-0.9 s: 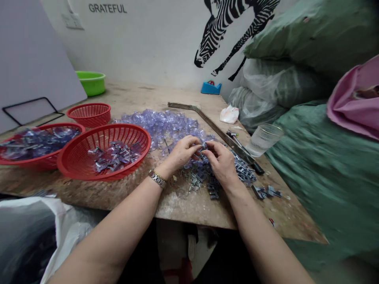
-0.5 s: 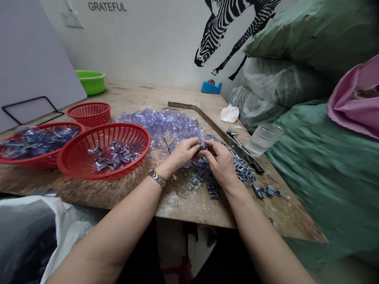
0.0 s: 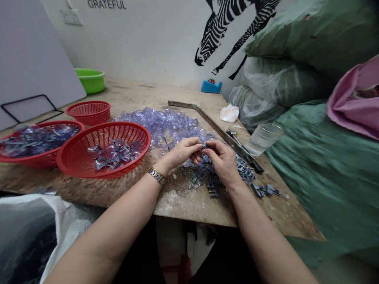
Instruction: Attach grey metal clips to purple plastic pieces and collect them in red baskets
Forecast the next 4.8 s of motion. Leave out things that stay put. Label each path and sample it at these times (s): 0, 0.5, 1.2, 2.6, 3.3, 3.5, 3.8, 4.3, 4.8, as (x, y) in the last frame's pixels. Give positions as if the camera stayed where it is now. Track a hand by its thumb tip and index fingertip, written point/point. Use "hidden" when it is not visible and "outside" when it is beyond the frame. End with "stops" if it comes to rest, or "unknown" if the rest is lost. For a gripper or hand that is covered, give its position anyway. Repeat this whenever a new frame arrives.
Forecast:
purple plastic piece with grey metal clip: hidden hidden hidden hidden (195, 150) (196, 151) (197, 149) (202, 147) (201, 144)
left hand: (206, 146)/(201, 151) (208, 148)/(202, 153) (203, 148)/(202, 150) (191, 153)/(194, 154) (194, 146)/(195, 149) (195, 149)/(197, 152) (196, 149)/(197, 150) (200, 148)/(199, 151) (199, 142)/(195, 147)
right hand: (204, 149)/(203, 147) (206, 148)/(206, 149) (206, 147)/(209, 142) (200, 155)/(196, 154) (196, 154)/(194, 154) (196, 154)/(194, 155) (197, 155)/(195, 156) (205, 149)/(202, 151) (201, 150)/(203, 142)

